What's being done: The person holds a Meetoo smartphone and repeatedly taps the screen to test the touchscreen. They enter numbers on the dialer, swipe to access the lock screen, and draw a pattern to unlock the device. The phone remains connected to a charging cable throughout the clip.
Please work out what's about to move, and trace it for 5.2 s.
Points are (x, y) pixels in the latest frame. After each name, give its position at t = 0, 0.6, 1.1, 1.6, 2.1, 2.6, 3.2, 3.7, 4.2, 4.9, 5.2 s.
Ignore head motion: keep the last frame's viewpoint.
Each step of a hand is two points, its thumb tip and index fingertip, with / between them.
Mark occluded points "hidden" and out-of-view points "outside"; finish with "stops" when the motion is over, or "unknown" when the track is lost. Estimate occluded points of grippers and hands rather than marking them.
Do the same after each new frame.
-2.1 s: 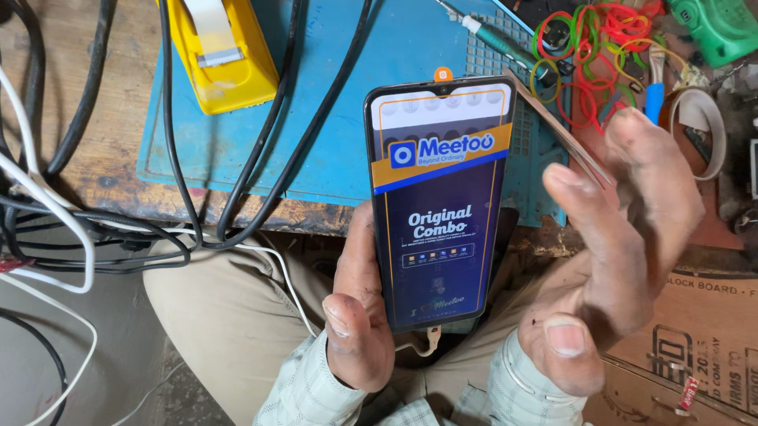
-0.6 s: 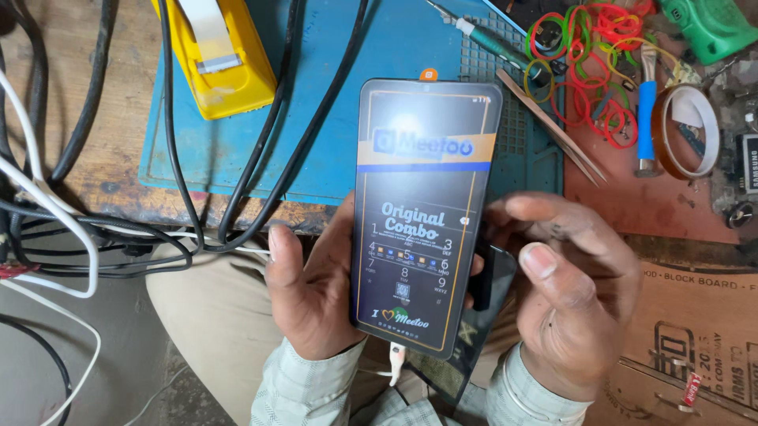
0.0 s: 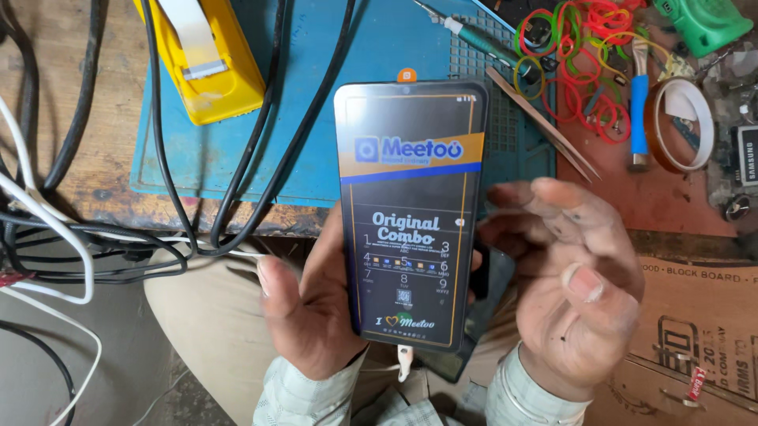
smartphone with Meetoo screen film: (410, 215) (395, 200) (394, 192) (388, 179) (406, 170) (403, 170) (404, 175) (406, 179) stops
black screen panel with gold lettering: (471, 310) (469, 274) (499, 149) (456, 118) stops
left hand: (247, 252)/(397, 177) (260, 270)/(374, 171) (274, 276)/(380, 163) (275, 262)/(374, 158) (320, 260)/(393, 163) (314, 259)/(378, 159) (312, 270)/(380, 169) (312, 277)/(381, 169) (307, 279)/(376, 171) (309, 275)/(381, 174) (306, 278)/(383, 168)
right hand: (571, 285)/(542, 195) (474, 310)/(490, 266) (521, 158)/(553, 108) (502, 122)/(545, 66) (419, 312)/(407, 224) (459, 291)/(452, 196) (438, 320)/(425, 229) (424, 343)/(407, 259) (455, 339)/(444, 250) (475, 324)/(479, 225) (439, 292)/(445, 186)

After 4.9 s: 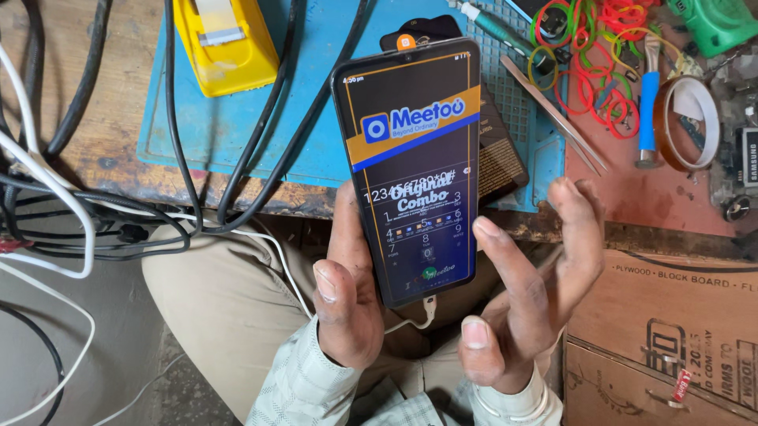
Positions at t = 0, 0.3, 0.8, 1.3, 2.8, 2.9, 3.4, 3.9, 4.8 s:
smartphone with Meetoo screen film: (412, 173) (413, 172) (413, 174) (408, 173) (404, 173) (405, 174) (379, 165) (392, 167) (381, 169)
left hand: (314, 262)/(388, 164) (313, 263)/(391, 158) (316, 266)/(399, 161) (306, 263)/(379, 162) (296, 275)/(378, 160) (297, 275)/(382, 160) (286, 282)/(355, 156) (297, 285)/(368, 160) (270, 275)/(359, 157)
right hand: (480, 320)/(487, 220) (446, 285)/(455, 178) (437, 282)/(450, 180) (463, 302)/(482, 192) (438, 305)/(449, 196) (412, 307)/(421, 196) (433, 326)/(434, 231) (404, 299)/(404, 194) (472, 357)/(462, 285)

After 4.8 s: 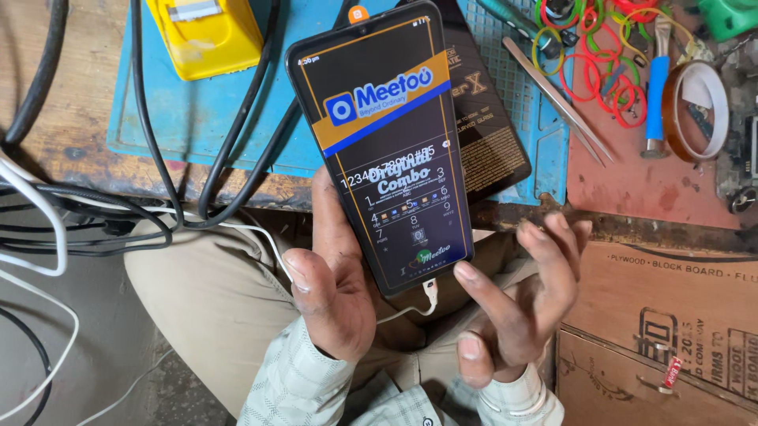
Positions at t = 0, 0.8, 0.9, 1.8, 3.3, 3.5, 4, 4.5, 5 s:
smartphone with Meetoo screen film: (388, 149) (400, 157) (409, 164) (416, 166) (419, 166) (419, 166) (425, 170) (421, 164) (410, 154)
left hand: (278, 256)/(363, 139) (277, 252)/(381, 143) (281, 252)/(390, 145) (291, 254)/(398, 152) (296, 249)/(383, 154) (299, 250)/(385, 153) (303, 253)/(390, 150) (310, 250)/(390, 147) (307, 250)/(376, 142)
right hand: (477, 339)/(466, 268) (484, 349)/(462, 256) (491, 335)/(478, 214) (497, 327)/(473, 213) (485, 311)/(496, 200) (488, 317)/(490, 212) (481, 283)/(462, 177) (485, 242)/(510, 133) (456, 235)/(505, 113)

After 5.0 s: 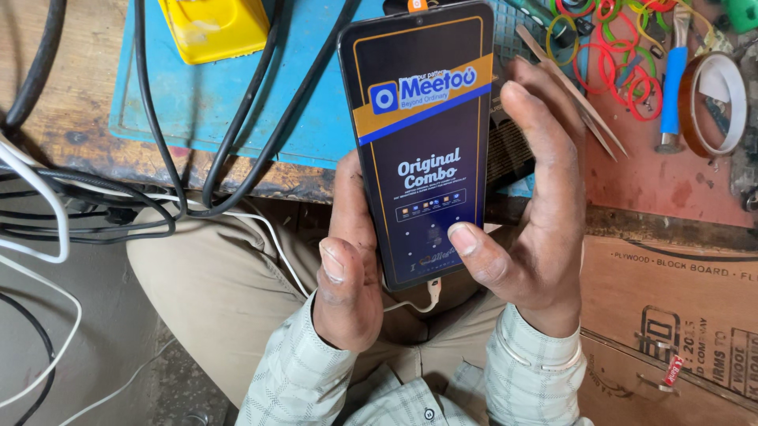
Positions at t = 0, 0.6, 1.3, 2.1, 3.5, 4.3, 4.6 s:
smartphone with Meetoo screen film: (423, 147) (405, 140) (399, 137) (395, 140) (414, 144) stops
left hand: (322, 241)/(387, 134) (303, 237)/(369, 128) (301, 242)/(371, 128) (278, 237)/(360, 130) (311, 245)/(379, 137) (288, 240)/(365, 134) (298, 240)/(374, 133)
right hand: (467, 229)/(519, 106) (477, 226)/(514, 115) (419, 227)/(528, 85) (470, 249)/(530, 108) (417, 211)/(535, 73) (466, 226)/(534, 99) (437, 217)/(526, 87)

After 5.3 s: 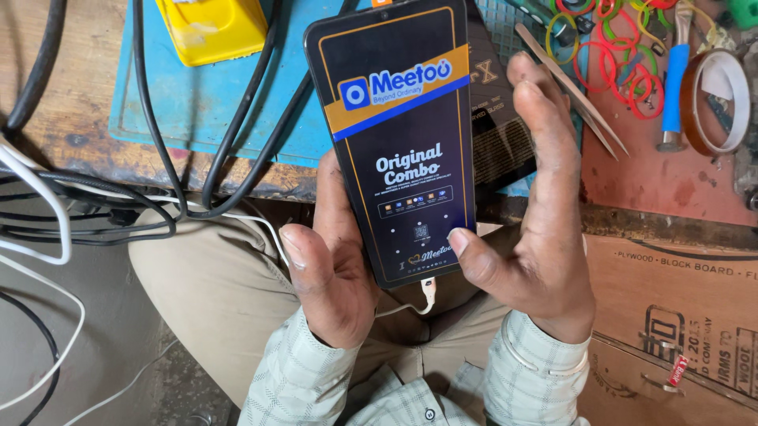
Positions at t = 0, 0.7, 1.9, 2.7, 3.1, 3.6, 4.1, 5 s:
smartphone with Meetoo screen film: (402, 142) (418, 147) (411, 146) (421, 148) (421, 149) (415, 149) (416, 150) (421, 150)
left hand: (280, 234)/(369, 126) (312, 248)/(379, 137) (301, 243)/(372, 133) (308, 243)/(386, 136) (307, 243)/(386, 136) (299, 244)/(372, 136) (301, 243)/(379, 135) (415, 253)/(402, 147)
right hand: (450, 233)/(529, 106) (456, 245)/(530, 104) (448, 239)/(533, 105) (491, 251)/(542, 111) (490, 252)/(540, 117) (460, 269)/(526, 121) (465, 270)/(530, 126) (475, 239)/(541, 113)

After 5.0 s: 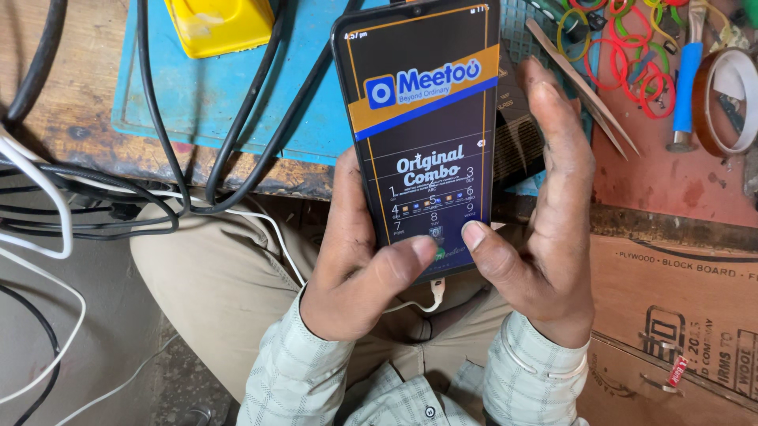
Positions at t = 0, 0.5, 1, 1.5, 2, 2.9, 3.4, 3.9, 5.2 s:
left hand: (417, 247)/(404, 138) (424, 252)/(404, 144) (411, 252)/(399, 139) (406, 248)/(398, 139) (387, 260)/(393, 132) (389, 256)/(385, 127) (417, 244)/(394, 132) (408, 245)/(394, 135) (391, 241)/(384, 132)
right hand: (478, 233)/(548, 105) (476, 231)/(551, 112) (492, 249)/(551, 109) (491, 250)/(545, 107) (489, 249)/(543, 111) (483, 244)/(541, 115) (464, 219)/(543, 111) (466, 232)/(543, 115) (485, 246)/(546, 118)

